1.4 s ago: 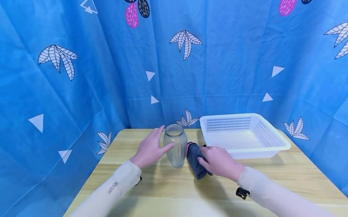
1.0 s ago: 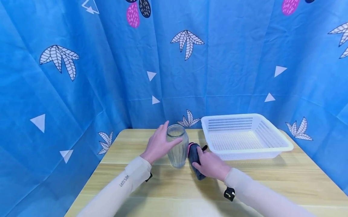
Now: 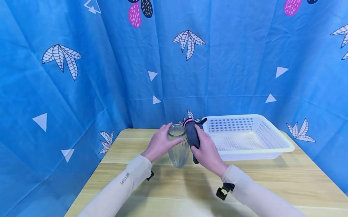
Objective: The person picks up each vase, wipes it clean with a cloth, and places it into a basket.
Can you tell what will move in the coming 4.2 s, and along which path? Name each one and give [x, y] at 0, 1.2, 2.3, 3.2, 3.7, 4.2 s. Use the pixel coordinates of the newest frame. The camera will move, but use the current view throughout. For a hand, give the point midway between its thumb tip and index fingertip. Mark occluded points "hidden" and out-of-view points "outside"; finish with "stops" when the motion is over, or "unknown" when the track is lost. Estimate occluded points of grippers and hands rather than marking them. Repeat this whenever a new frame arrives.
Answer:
dark gray cloth with pink trim: [193, 139] [192, 159] [193, 157] [192, 139] [192, 152] [192, 160]
left hand: [176, 131] [177, 130] [179, 130] [180, 131] stops
right hand: [192, 135] [189, 153] [187, 152] [189, 134] [187, 148] [188, 153]

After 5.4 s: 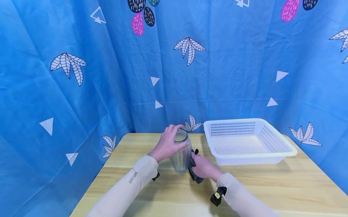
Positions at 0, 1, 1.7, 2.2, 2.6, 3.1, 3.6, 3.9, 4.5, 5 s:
dark gray cloth with pink trim: [194, 166] [193, 147] [195, 163] [193, 141] [194, 159] [193, 163] [193, 146] [193, 151] [193, 166] [194, 148]
right hand: [190, 160] [189, 142] [191, 157] [190, 136] [190, 151] [190, 156] [190, 140] [189, 145] [189, 160] [190, 142]

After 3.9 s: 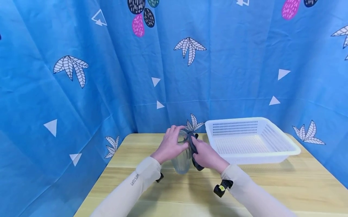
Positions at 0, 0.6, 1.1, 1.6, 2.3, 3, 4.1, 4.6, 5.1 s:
dark gray cloth with pink trim: [194, 151] [194, 165] [195, 147] [193, 151] [194, 164] [194, 149] [195, 147] [194, 152] [194, 167]
right hand: [190, 144] [191, 160] [191, 142] [190, 145] [190, 157] [190, 143] [191, 141] [190, 145] [191, 160]

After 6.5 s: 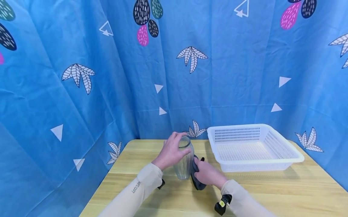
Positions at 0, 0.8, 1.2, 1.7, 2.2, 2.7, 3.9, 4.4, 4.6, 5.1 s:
dark gray cloth with pink trim: [196, 172] [196, 152] [196, 160] [195, 171] [197, 157] [195, 157] [197, 151] [196, 168] [196, 172] [198, 166]
right hand: [192, 165] [193, 146] [192, 154] [192, 164] [194, 150] [192, 152] [193, 145] [193, 162] [194, 167] [193, 160]

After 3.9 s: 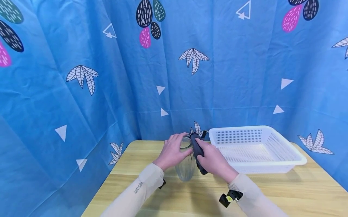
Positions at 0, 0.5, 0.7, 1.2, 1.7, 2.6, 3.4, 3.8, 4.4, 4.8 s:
dark gray cloth with pink trim: [198, 152] [198, 170] [198, 174] [200, 167] [197, 154] [198, 172] [198, 164] [197, 175] [199, 167] [197, 158]
right hand: [195, 147] [195, 163] [196, 168] [195, 161] [193, 150] [194, 166] [194, 158] [194, 169] [194, 160] [194, 152]

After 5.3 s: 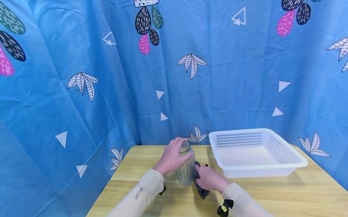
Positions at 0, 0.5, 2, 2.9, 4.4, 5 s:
dark gray cloth with pink trim: [197, 179] [198, 173] [198, 176] [197, 166] [199, 166] [200, 172]
right hand: [194, 174] [194, 167] [194, 169] [194, 161] [195, 161] [196, 165]

